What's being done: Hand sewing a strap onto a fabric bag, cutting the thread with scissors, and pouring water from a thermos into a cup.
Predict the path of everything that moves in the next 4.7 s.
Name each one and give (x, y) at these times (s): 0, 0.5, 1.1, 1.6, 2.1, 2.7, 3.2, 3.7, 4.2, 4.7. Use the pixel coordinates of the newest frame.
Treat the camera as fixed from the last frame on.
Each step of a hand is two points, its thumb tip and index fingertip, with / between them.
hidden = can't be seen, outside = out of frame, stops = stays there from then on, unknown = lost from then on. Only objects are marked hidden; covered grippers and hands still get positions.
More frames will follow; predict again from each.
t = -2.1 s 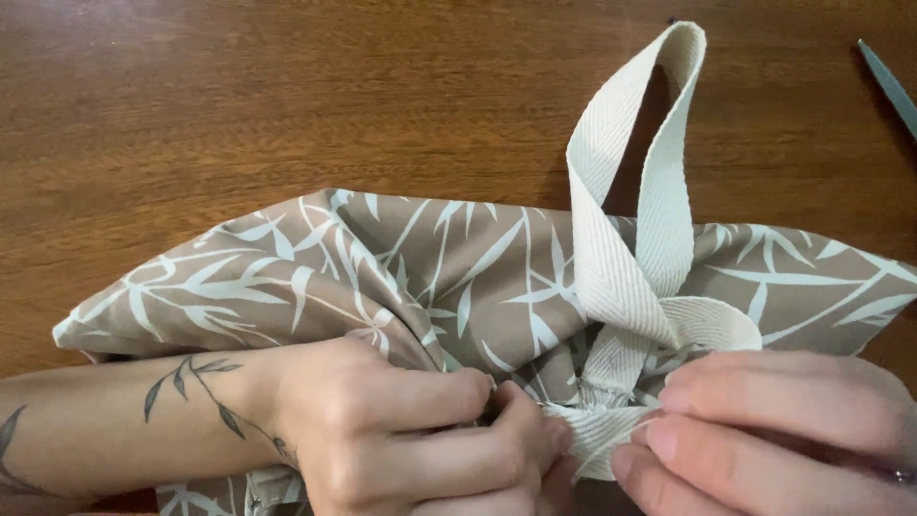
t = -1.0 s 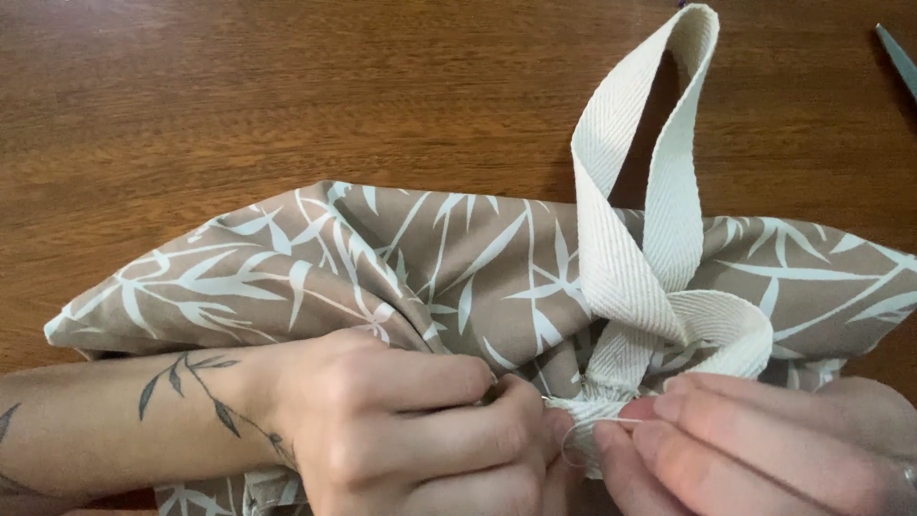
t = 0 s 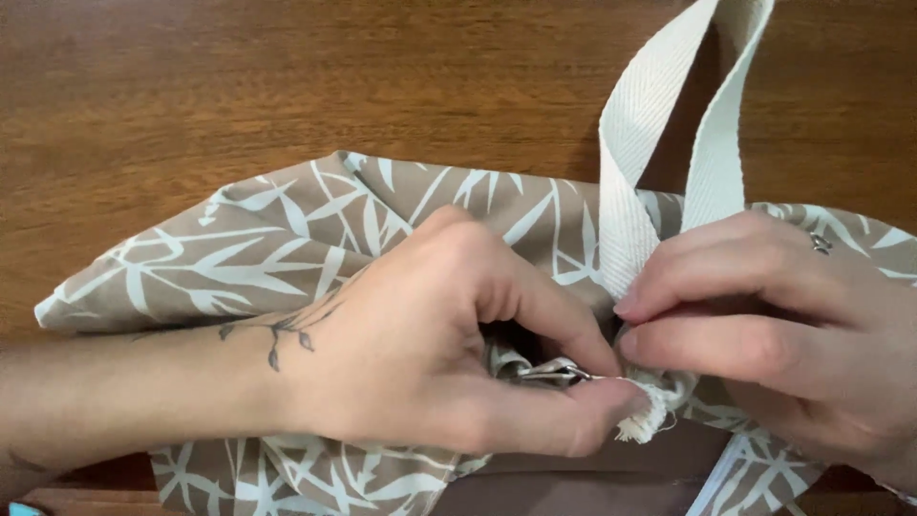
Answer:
brown leaf-print fabric bag: (394, 236) (384, 234) (382, 234) (376, 232) (374, 233) stops
cream woven strap: (633, 251) (629, 252) (641, 269) (655, 274) (655, 277) (644, 277) stops
threaded sewing needle: hidden hidden (624, 433) hidden hidden (652, 377) (634, 366) (643, 351) (637, 355) (636, 359)
left hand: (625, 406)/(626, 403) (621, 397)/(613, 403) (618, 374)/(620, 385) (612, 328)/(583, 354) (623, 339)/(590, 371) (594, 376)/(571, 383) (588, 367)/(572, 379) (582, 365)/(558, 389) (583, 368)/(573, 380) (587, 370)/(574, 369)
right hand: (682, 345)/(624, 344) (681, 363)/(625, 346) (685, 380)/(670, 352) (753, 507)/(717, 504) (815, 405)/(793, 372) (665, 361)/(662, 375) (654, 347)/(646, 367) (654, 372)/(631, 367) (649, 384)/(629, 371) (644, 384)/(623, 381)

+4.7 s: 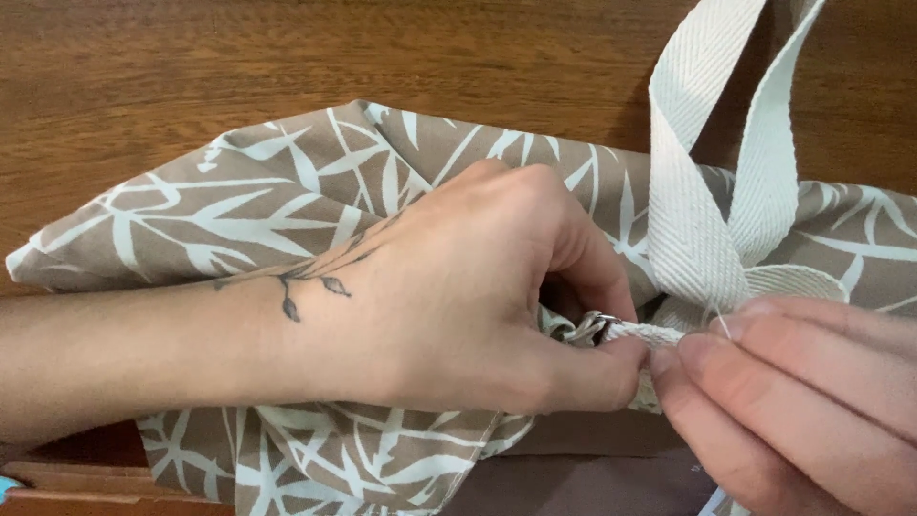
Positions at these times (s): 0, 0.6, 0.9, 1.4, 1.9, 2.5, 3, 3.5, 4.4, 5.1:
brown leaf-print fabric bag: (390, 198) (395, 196) (398, 202) (506, 252) (510, 245) (502, 252) (487, 259) (497, 260) (509, 258) (522, 265)
cream woven strap: (695, 252) (698, 249) (709, 251) (732, 265) (739, 262) (696, 258) (692, 254) (694, 258) (745, 297) (739, 278)
threaded sewing needle: (671, 347) (658, 349) (710, 402) (686, 450) hidden hidden hidden hidden hidden outside
left hand: (634, 357)/(612, 355) (641, 361)/(620, 375) (651, 381)/(656, 367) (630, 403)/(562, 446) (629, 358)/(557, 452) (603, 411)/(516, 484) (610, 454)/(514, 484) (646, 440)/(548, 455) (660, 491)/(543, 485) (658, 480)/(627, 430)
right hand: (678, 374)/(655, 371) (741, 431)/(698, 355) (781, 438)/(878, 431) (815, 429)/(705, 485) unknown

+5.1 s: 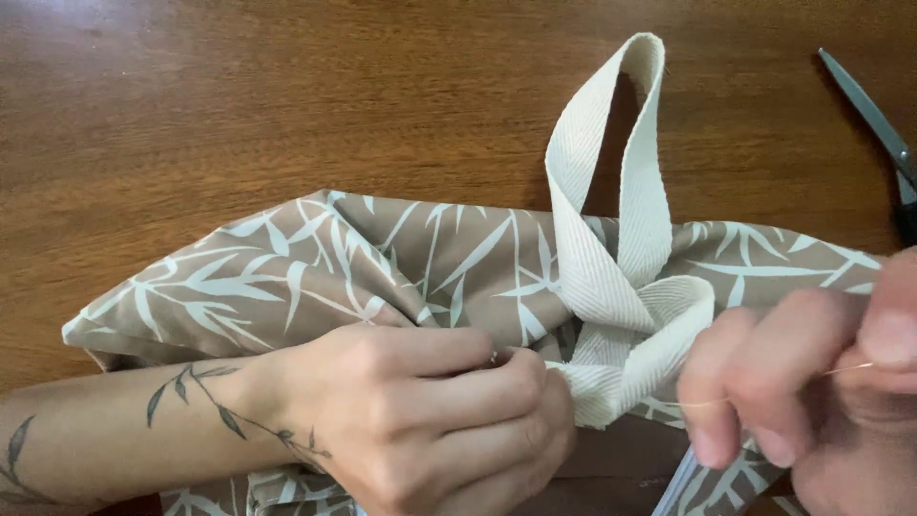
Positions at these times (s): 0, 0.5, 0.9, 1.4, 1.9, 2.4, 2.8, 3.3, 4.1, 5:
brown leaf-print fabric bag: (451, 294) (450, 285) (447, 283) (447, 274) (358, 248) (331, 251) (337, 251) (339, 249) (341, 253) (339, 258)
cream woven strap: (602, 287) (595, 274) (595, 275) (596, 276) (566, 260) (555, 245) (562, 247) (563, 243) (522, 168) (556, 258)
threaded sewing needle: (857, 367) hidden hidden hidden hidden hidden hidden hidden (599, 369) (593, 419)
left hand: (559, 443)/(546, 416) (553, 435)/(504, 422) (557, 425)/(530, 404) (566, 415)/(528, 399) (555, 386)/(555, 376) (534, 353)/(532, 350) (543, 363)/(534, 340) (536, 369)/(522, 328) (549, 369)/(522, 295) (540, 381)/(504, 272)
right hand: outside/(882, 379) (578, 392)/(584, 414) (584, 376)/(588, 409) (604, 373)/(593, 409) (626, 376)/(583, 352) (600, 331)/(639, 346) (603, 334)/(648, 374) (611, 337)/(656, 375) (609, 340)/(637, 374) (629, 401)/(619, 367)

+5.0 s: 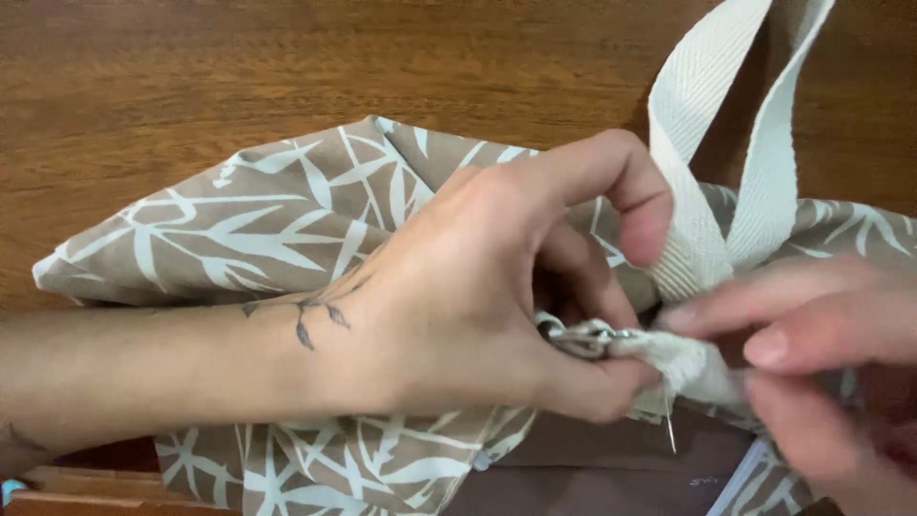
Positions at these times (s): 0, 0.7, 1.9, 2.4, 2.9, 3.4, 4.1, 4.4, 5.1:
brown leaf-print fabric bag: (394, 215) (394, 241) (394, 185) (377, 180) (374, 182) (358, 183) (351, 197) (354, 196) (359, 193)
cream woven strap: (693, 251) (733, 288) (750, 218) (712, 216) (715, 213) (735, 197) (730, 216) stops
threaded sewing needle: (671, 427) hidden hidden hidden hidden hidden (687, 330) stops
left hand: (638, 394)/(622, 262) (652, 360)/(651, 350) (697, 330)/(709, 257) (673, 319)/(668, 284) (675, 327)/(677, 286) (707, 264)/(673, 248) (678, 300)/(650, 222) (678, 304)/(642, 233) (675, 314)/(641, 249)
right hand: (713, 410)/(717, 378) outside (888, 458)/(911, 418) (683, 426)/(694, 369) (682, 400)/(716, 385) (839, 472)/(799, 439) (677, 356)/(696, 352) (683, 351)/(697, 343) (675, 351)/(692, 343)

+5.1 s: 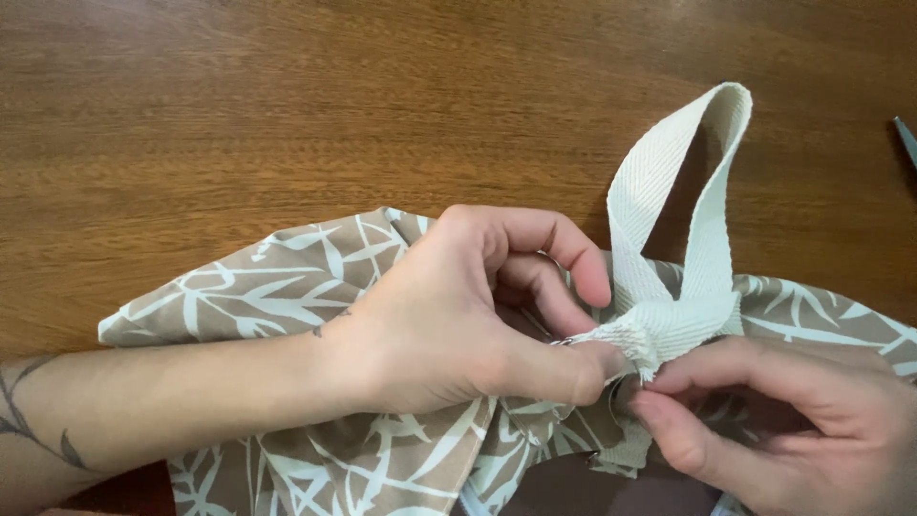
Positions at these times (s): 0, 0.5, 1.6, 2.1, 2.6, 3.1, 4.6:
brown leaf-print fabric bag: (372, 272) (373, 270) (382, 269) (386, 279) (387, 284) (388, 274) (376, 286)
cream woven strap: (651, 294) (651, 291) (653, 297) (640, 288) (655, 312) (654, 310) (639, 314)
threaded sewing needle: (643, 381) (645, 382) (660, 377) (626, 379) (714, 429) hidden hidden
left hand: (617, 372)/(592, 319) (614, 374)/(593, 323) (625, 392)/(576, 318) (609, 406)/(572, 313) (628, 394)/(563, 302) (624, 399)/(558, 311) (618, 397)/(562, 331)
right hand: (635, 405)/(650, 397) (637, 403)/(658, 400) (649, 421)/(693, 352) (632, 389)/(631, 356) (775, 439)/(746, 411) (692, 435)/(674, 417) (607, 465)/(612, 463)

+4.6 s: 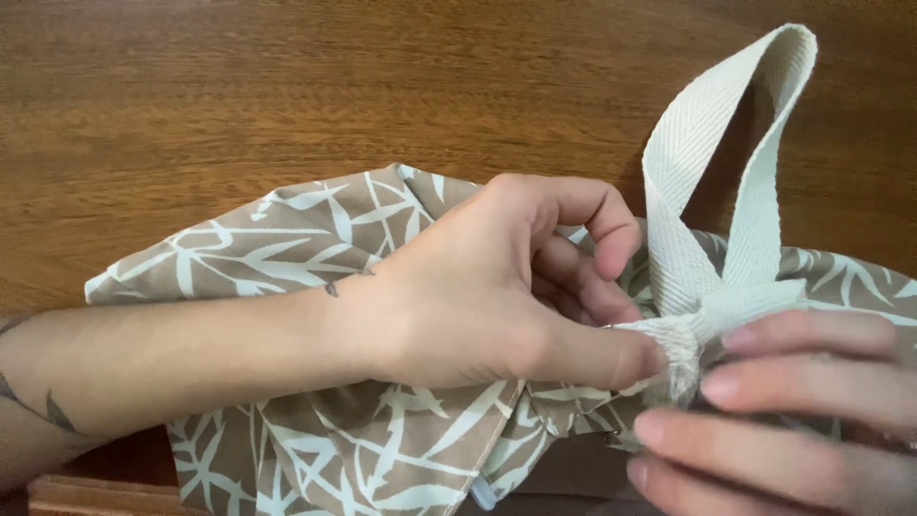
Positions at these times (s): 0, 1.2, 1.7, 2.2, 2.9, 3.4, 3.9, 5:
brown leaf-print fabric bag: (387, 241) (393, 234) (413, 249) (432, 254) (425, 269) (413, 252) (398, 244) (409, 233)
cream woven strap: (688, 275) (691, 266) (693, 283) (708, 257) (691, 259) (714, 292) (699, 274) (697, 268)
left hand: (658, 368)/(595, 294) (660, 368)/(580, 268) (647, 391)/(624, 297) (661, 385)/(641, 325) (634, 404)/(631, 323) (678, 388)/(665, 314) (664, 320)/(603, 234) (643, 345)/(614, 267)

